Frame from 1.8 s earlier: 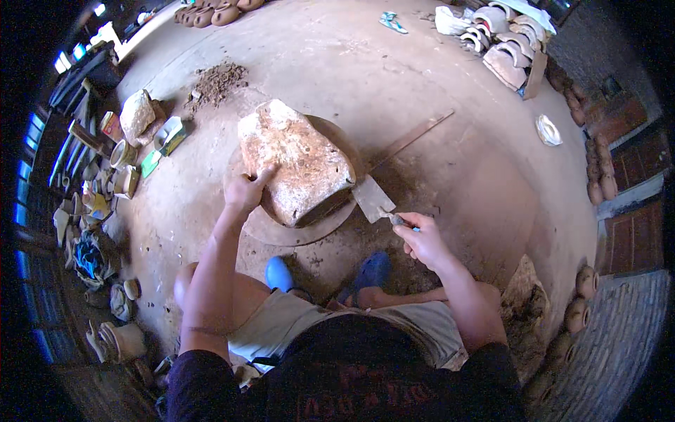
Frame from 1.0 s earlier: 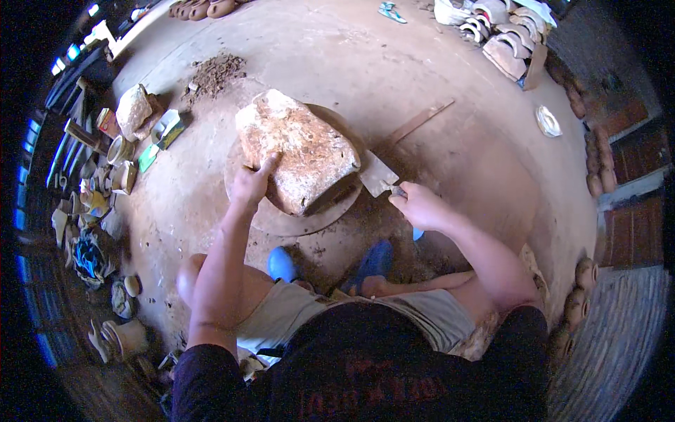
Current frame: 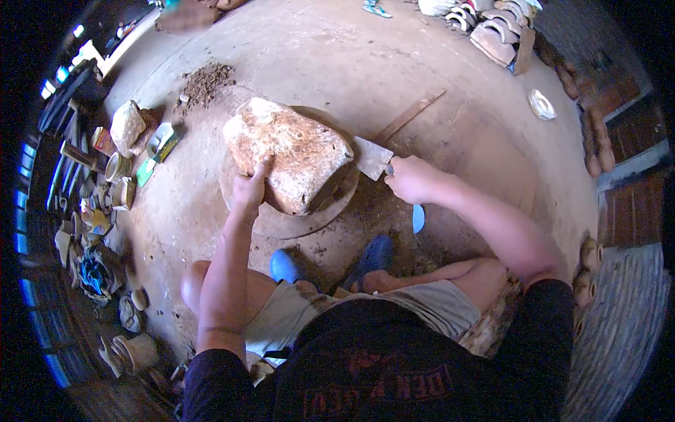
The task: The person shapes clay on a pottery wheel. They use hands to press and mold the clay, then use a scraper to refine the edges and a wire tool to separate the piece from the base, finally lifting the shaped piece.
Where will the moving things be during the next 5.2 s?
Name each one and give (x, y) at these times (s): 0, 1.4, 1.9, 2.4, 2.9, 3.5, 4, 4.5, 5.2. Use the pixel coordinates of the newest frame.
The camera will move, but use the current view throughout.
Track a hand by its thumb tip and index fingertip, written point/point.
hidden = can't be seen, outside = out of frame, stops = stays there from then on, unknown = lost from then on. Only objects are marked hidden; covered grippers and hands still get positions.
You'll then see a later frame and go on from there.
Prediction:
metal trowel scraper: (373, 159) (417, 190) (394, 214) stops
whitish plaster mold half: (288, 153) (298, 153) (283, 156) (285, 152) (291, 148) (325, 148) (317, 150) (279, 151) (221, 185)
brown-stained plaster mold half: hidden hidden hidden hidden hidden hidden hidden (325, 157) (251, 166)
left hand: (271, 159)/(262, 170) (270, 155)/(243, 160) (265, 160)/(250, 164) (266, 161)/(249, 159) (273, 151)/(265, 152) (300, 147)/(288, 146) (286, 151)/(276, 147) (263, 148)/(258, 153) (213, 166)/(225, 159)
right hand: (388, 181)/(400, 178) (409, 206)/(415, 204) (347, 131)/(350, 126) (317, 132)/(319, 136) (315, 139)/(317, 141) (359, 134)/(351, 144) (346, 128)/(343, 143) (294, 131)/(315, 126) (282, 154)/(294, 155)

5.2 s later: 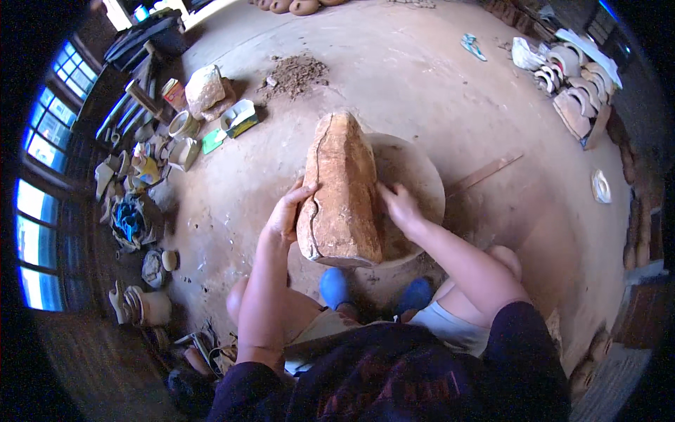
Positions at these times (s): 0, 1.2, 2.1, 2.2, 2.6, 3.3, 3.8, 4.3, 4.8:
whitish plaster mold half: (310, 200) hidden hidden hidden hidden hidden hidden (369, 252) (369, 252)
brown-stained plaster mold half: (346, 192) (359, 192) (362, 187) (361, 187) (363, 188) (365, 187) (364, 187) (365, 186) (366, 157)
left hand: (312, 184)/(322, 177) (320, 202)/(333, 192) (339, 191)/(317, 206) (340, 192)/(318, 205) (337, 189)/(329, 197) (336, 184)/(332, 195) (336, 182)/(340, 188) (339, 185)/(335, 195) (337, 168)/(321, 164)
right hand: (378, 190)/(385, 191) (385, 198)/(401, 179) (398, 189)/(416, 202) (398, 189)/(414, 200) (397, 187)/(406, 195) (395, 184)/(396, 192) (396, 183)/(394, 193) (399, 181)/(393, 188) (411, 170)/(407, 171)

